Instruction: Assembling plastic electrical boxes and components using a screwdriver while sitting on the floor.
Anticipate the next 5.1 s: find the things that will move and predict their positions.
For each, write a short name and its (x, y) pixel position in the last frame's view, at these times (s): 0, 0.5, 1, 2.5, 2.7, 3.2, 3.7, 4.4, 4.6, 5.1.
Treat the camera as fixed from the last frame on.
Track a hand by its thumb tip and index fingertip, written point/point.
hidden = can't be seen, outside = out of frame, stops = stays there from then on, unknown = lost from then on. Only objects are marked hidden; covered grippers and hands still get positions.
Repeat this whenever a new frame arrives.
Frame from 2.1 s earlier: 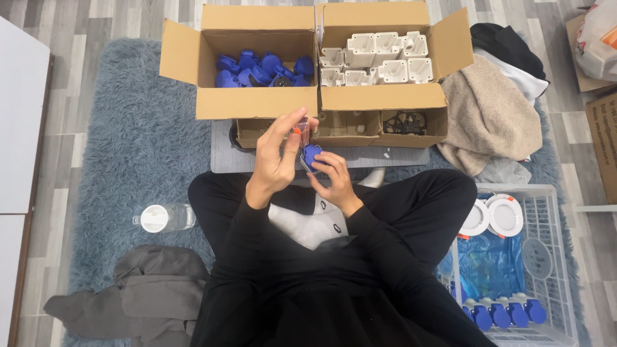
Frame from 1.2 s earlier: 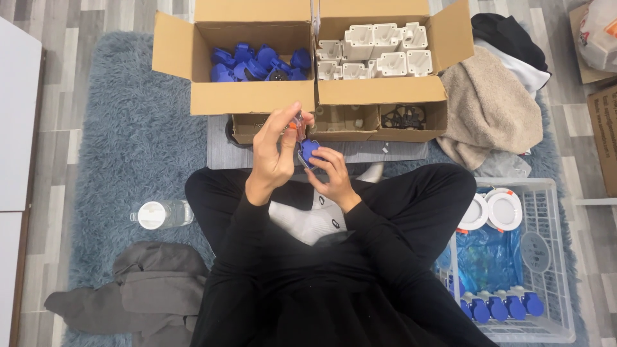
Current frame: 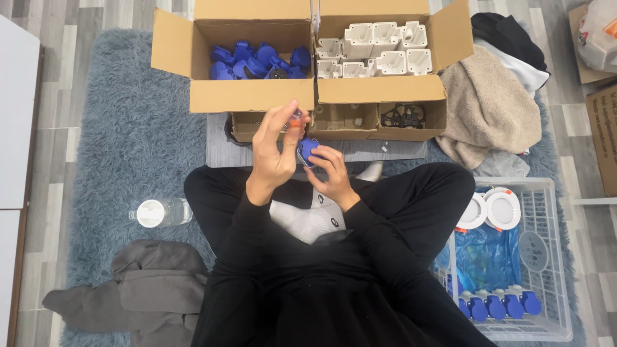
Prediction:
left hand: (300, 126)/(302, 101) (297, 129)/(304, 103) (297, 129)/(302, 103) (296, 129)/(301, 104) (309, 134)/(301, 104) (310, 132)/(303, 106) (295, 131)/(302, 106) (310, 132)/(302, 106) (296, 130)/(305, 108) (316, 136)/(307, 107)

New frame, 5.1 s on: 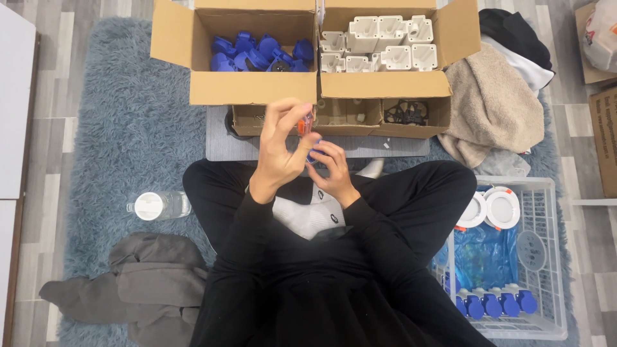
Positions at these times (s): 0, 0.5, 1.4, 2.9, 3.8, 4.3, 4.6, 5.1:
orange-handled screwdriver: (305, 124) (306, 123) (293, 250) (221, 133) (239, 107) (234, 115) (214, 140) (228, 163)
left hand: (320, 133)/(313, 103) (322, 132)/(312, 103) (291, 274)/(304, 265) (237, 137)/(218, 117) (248, 107)/(236, 94) (240, 116)/(222, 101) (207, 146)/(180, 130) (212, 168)/(192, 148)
right hand: (305, 162)/(310, 151) (304, 162)/(309, 152) (347, 246)/(341, 231) (311, 168)/(318, 153) (315, 168)/(320, 153) (317, 166)/(323, 151) (316, 160)/(315, 145) (330, 155)/(318, 149)

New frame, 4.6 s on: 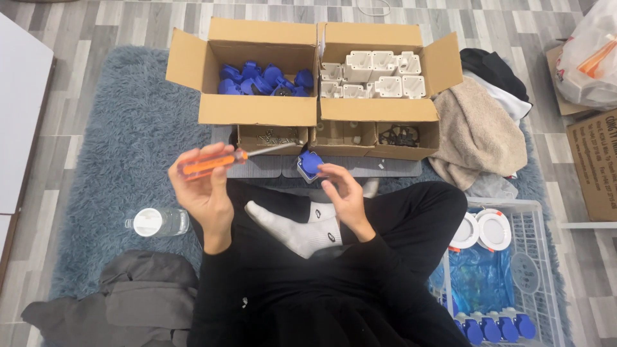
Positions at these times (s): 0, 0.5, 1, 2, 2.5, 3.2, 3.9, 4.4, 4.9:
orange-handled screwdriver: (229, 159) (241, 181) (245, 181) (245, 180) (261, 164) (304, 154) (311, 156) stops
left hand: (222, 165)/(198, 149) (227, 186)/(207, 166) (230, 185)/(213, 165) (237, 183)/(188, 160) (264, 171)/(232, 147) (321, 166)/(309, 139) (325, 164)/(320, 138) (328, 169)/(323, 143) (323, 165)/(324, 141)
right hand: (322, 181)/(320, 167) (334, 178)/(323, 172) (329, 182)/(328, 174) (314, 197)/(317, 178) (307, 185)/(311, 166) stops

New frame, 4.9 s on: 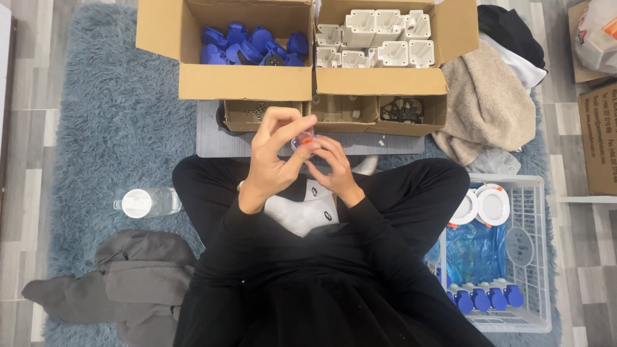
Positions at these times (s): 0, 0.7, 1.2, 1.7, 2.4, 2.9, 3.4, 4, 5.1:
left hand: (317, 144)/(317, 117) (316, 150)/(318, 123) (318, 150)/(316, 122) (320, 153)/(317, 126) (313, 150)/(317, 127) (312, 149)/(316, 126) (311, 148)/(318, 127) (308, 148)/(322, 125) (318, 158)/(316, 127)

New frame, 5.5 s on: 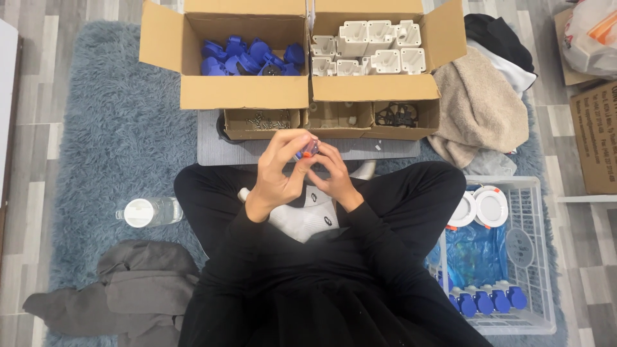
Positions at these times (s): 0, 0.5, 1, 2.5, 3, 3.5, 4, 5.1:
orange-handled screwdriver: (308, 150) (338, 239) (339, 271) (310, 286) stops
white electrical socket box with blue lid: (305, 153) (306, 149) (307, 151) (310, 156) (344, 203) (330, 232) (324, 250) (339, 278)
left hand: (315, 157)/(312, 135) (344, 250)/(355, 235) (346, 293)/(350, 278) (377, 300)/(373, 315) (309, 208)/(328, 206) (327, 235)/(324, 211) (323, 270)/(320, 232) (342, 311)/(339, 286)
right hand: (305, 167)/(308, 155) (300, 168)/(310, 148) (304, 164)/(315, 140) (306, 169)/(316, 142) (347, 222)/(347, 187) (333, 253)/(341, 211) (398, 312)/(400, 323) (342, 283)/(347, 244)

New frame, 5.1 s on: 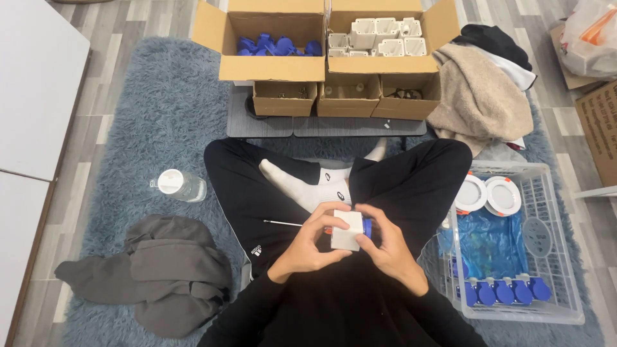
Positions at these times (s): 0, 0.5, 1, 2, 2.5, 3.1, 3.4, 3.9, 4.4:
white electrical socket box with blue lid: (350, 229) (348, 232) (356, 230) (386, 228) (383, 229) (377, 226) (376, 220) (341, 247) (354, 237)
left hand: (352, 256)/(349, 227) (341, 233)/(350, 211) (355, 253)/(358, 223) (359, 306)/(374, 283) (390, 331)/(398, 333) outside/(363, 332) outside (317, 222)/(344, 234) (355, 262)/(358, 230)
right hand: (354, 236)/(358, 206) (351, 251)/(356, 218) (359, 240)/(360, 207) (398, 243)/(391, 210) (395, 243)/(389, 210) (391, 239)/(386, 208) (384, 240)/(381, 206) (348, 258)/(345, 241) (354, 241)/(355, 216)

